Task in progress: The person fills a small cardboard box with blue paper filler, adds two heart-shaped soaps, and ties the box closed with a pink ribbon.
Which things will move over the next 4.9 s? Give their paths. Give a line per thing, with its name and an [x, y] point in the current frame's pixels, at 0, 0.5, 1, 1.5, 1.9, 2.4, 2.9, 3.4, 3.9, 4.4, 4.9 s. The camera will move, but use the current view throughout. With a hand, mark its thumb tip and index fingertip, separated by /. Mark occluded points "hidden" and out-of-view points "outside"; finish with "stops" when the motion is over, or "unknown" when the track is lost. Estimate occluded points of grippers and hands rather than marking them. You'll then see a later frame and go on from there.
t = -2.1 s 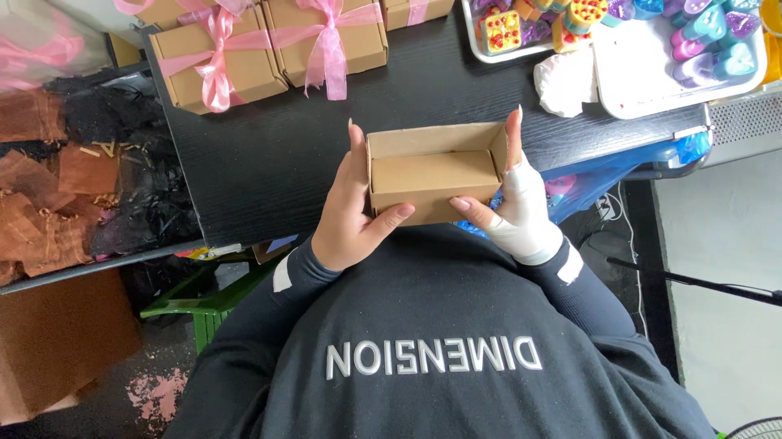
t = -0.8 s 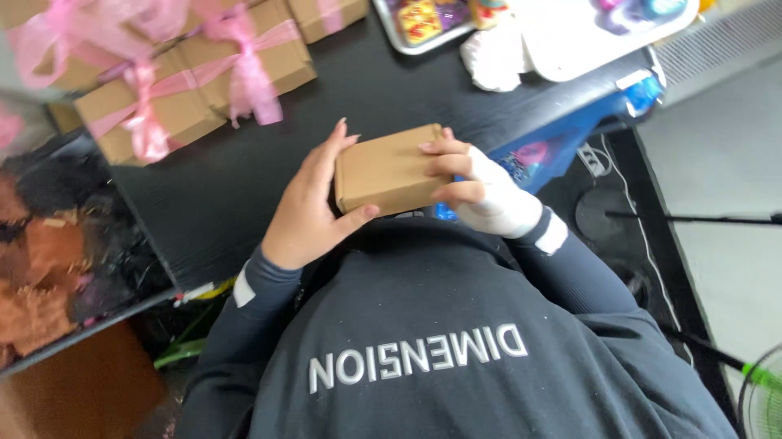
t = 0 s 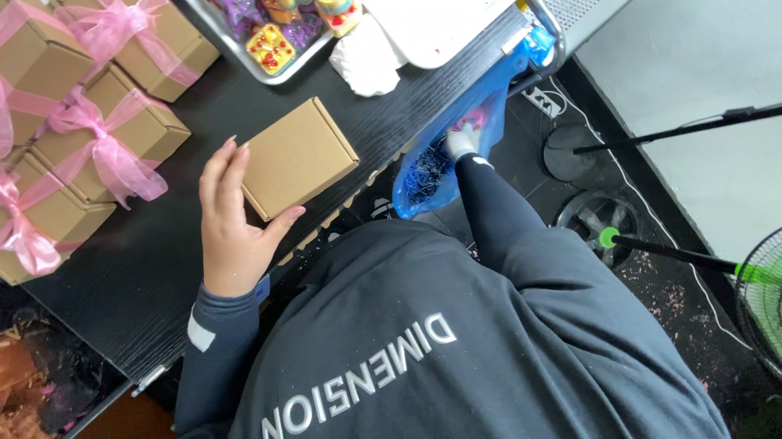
small brown cardboard box: [297, 159] [299, 159] [294, 152] [281, 150] [281, 150] [281, 150] [281, 150] [281, 150] [281, 150] [269, 160] [253, 291]
sheer pink ribbon: hidden [468, 121] [468, 123] [466, 127] [407, 170] [286, 221] [252, 231] [245, 246] [136, 299] [118, 297] [162, 242]
left hand: [302, 207]/[241, 148] [302, 206]/[240, 148] [301, 203]/[232, 142] [292, 205]/[191, 147] [360, 224]/[334, 182] [283, 226]/[308, 208] [91, 300]/[121, 267] [65, 318]/[93, 286] [102, 303]/[135, 281] [160, 279]/[150, 260] [191, 238]/[200, 221]
right hand: [448, 128]/[465, 117] [471, 121]/[467, 120] [470, 127]/[479, 127] [477, 128]/[475, 112] [453, 169]/[450, 151] [338, 235]/[316, 180] [360, 187]/[366, 181] [400, 172]/[411, 168] [380, 164]/[382, 152] [304, 203]/[232, 135] [296, 285]/[196, 283]

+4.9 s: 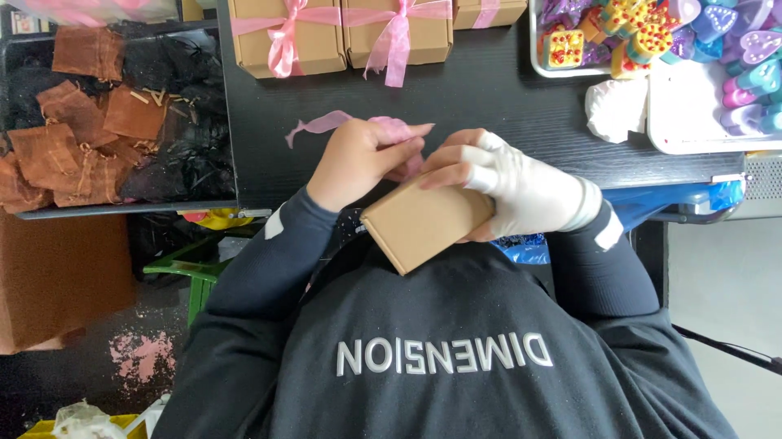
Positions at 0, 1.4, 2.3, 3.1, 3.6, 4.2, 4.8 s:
small brown cardboard box: [428, 219] [430, 227] [506, 137] [461, 132] [470, 109] [474, 139] [439, 160]
sheer pink ribbon: [386, 129] [443, 186] [449, 170] [418, 112] [524, 158] [528, 141] [524, 135]
left hand: [414, 143]/[424, 135] [406, 230]/[422, 161] [423, 168]/[435, 173] [404, 109]/[420, 109] [541, 171]/[553, 138] [478, 207]/[489, 78] [438, 218]/[486, 116]
right hand: [472, 240]/[428, 183] [457, 180]/[438, 152] [533, 151]/[522, 131] [497, 144]/[517, 114] [497, 180]/[500, 128] [586, 107]/[538, 107] [624, 86]/[560, 90]

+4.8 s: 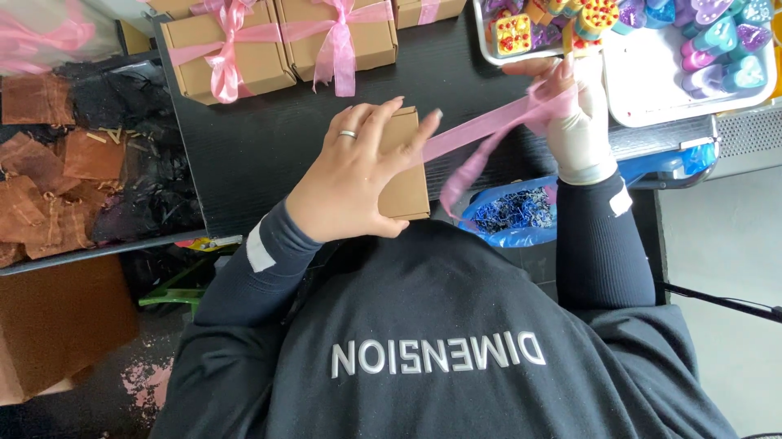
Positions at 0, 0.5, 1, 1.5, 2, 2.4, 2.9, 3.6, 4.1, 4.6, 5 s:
small brown cardboard box: [393, 166] [388, 167] [385, 172] [387, 174] [391, 170] [393, 171] [391, 172] [396, 174] [400, 174] [405, 172] [424, 152]
sheer pink ribbon: [483, 127] [506, 151] [518, 144] [485, 162] [467, 172] [462, 167] [465, 118] [415, 101] [471, 133] [468, 186] [486, 184]
left hand: [405, 222]/[432, 117] [394, 224]/[439, 160] [388, 231]/[437, 172] [388, 230]/[427, 164] [400, 227]/[434, 157] [403, 227]/[433, 155] [401, 227]/[432, 155] [408, 230]/[440, 161] [410, 230]/[441, 153] [414, 230]/[437, 157] [454, 202]/[454, 130]
right hand: [572, 66]/[514, 75] [608, 103]/[589, 107] [670, 84]/[655, 97] [648, 162]/[664, 153] [674, 190]/[645, 187] [535, 190]/[546, 136] [581, 180]/[582, 166] [419, 130]/[435, 127] [534, 135]/[556, 136] [607, 235]/[613, 228] [543, 159]/[485, 150]

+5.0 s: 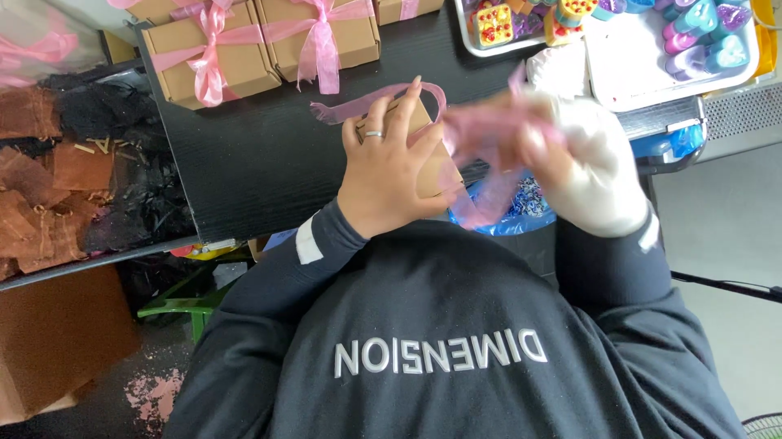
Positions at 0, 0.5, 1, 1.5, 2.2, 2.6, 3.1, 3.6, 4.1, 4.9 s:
small brown cardboard box: [418, 146] [410, 134] [416, 151] [424, 159] [438, 166] [448, 165] [454, 168] [454, 169] [449, 169] [493, 205]
sheer pink ribbon: [477, 171] [372, 193] [388, 195] [407, 178] [427, 154] [446, 164] [448, 166] [447, 167] [442, 166] [491, 206]
left hand: [450, 196]/[446, 123] [458, 181]/[446, 122] [426, 136]/[433, 93] [431, 141]/[407, 83] [415, 164]/[411, 118] [415, 163]/[423, 110] [411, 161]/[429, 110] [421, 154]/[430, 110] [416, 153]/[428, 111] [378, 205]/[394, 202]
right hand: [531, 142]/[475, 138] [428, 196]/[414, 194] [415, 284]/[439, 225] [429, 122]/[436, 88] [457, 124]/[461, 120] [483, 189]/[503, 187] [497, 204]/[509, 212] [501, 189]/[503, 200] [491, 191]/[493, 209] [556, 207]/[569, 222]

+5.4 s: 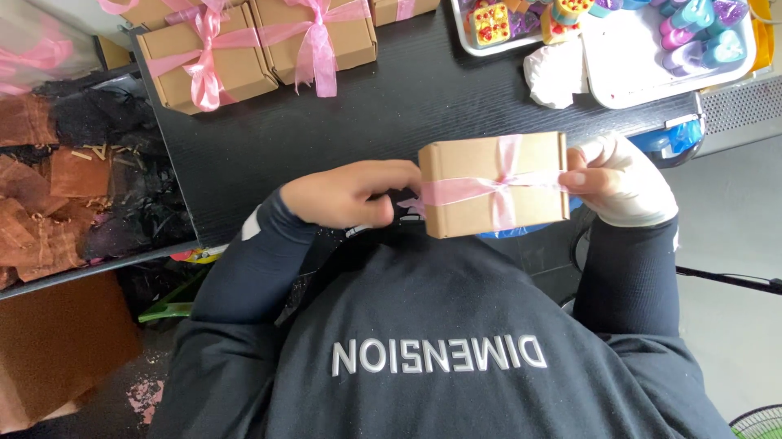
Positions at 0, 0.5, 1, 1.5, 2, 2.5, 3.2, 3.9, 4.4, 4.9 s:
small brown cardboard box: [495, 184] [436, 180] [426, 186] [420, 189] [416, 183] [418, 152] [422, 155] [427, 153] stops
sheer pink ribbon: [499, 185] [436, 178] [427, 186] [423, 188] [419, 184] [419, 148] [430, 147] [428, 141] [424, 148] [430, 149]
left hand: [390, 212]/[428, 194] [378, 149]/[421, 149] [360, 140]/[422, 150] [358, 140]/[413, 150] [369, 140]/[404, 146] [406, 151]/[372, 94] [418, 153]/[388, 110] [408, 142]/[406, 108] [418, 124]/[410, 108] [434, 172]/[417, 143]
right hand: [571, 179]/[586, 191] [506, 192]/[492, 185] [503, 204]/[446, 153] [493, 208]/[444, 174] [469, 205]/[451, 198] [472, 168]/[477, 186] [468, 162]/[460, 173] [465, 194]/[462, 203] [465, 203]/[474, 215] [490, 178]/[493, 195]

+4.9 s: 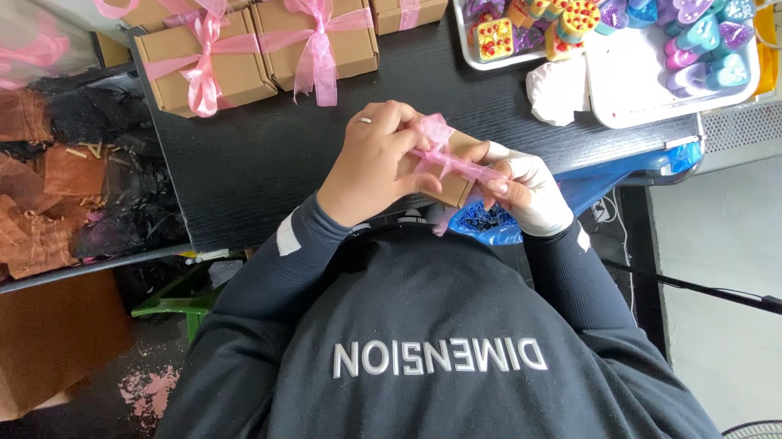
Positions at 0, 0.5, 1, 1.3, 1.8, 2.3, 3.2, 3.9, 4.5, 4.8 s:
small brown cardboard box: [436, 161] [436, 154] [427, 141] [427, 154] [450, 162] [448, 158] [433, 159] [433, 153] [430, 167] [433, 178]
sheer pink ribbon: [434, 154] [433, 144] [424, 152] [431, 166] [449, 165] [446, 161] [430, 167] [439, 159] [440, 171] [445, 178]
left hand: [438, 177]/[422, 148] [423, 162]/[418, 154] [420, 152]/[416, 149] [439, 200]/[425, 154] [441, 204]/[410, 133] [398, 189]/[383, 196] [413, 208]/[402, 208] [429, 172]/[445, 154] [435, 185]/[445, 184] [435, 187]/[448, 190]
right hand: [493, 184]/[495, 201] [428, 190]/[442, 158] [458, 244]/[464, 237] [465, 229]/[465, 241] [515, 191]/[474, 202] [491, 170]/[462, 162] [447, 188]/[434, 170] [450, 182]/[437, 165] [481, 143]/[446, 161] [507, 140]/[486, 163]

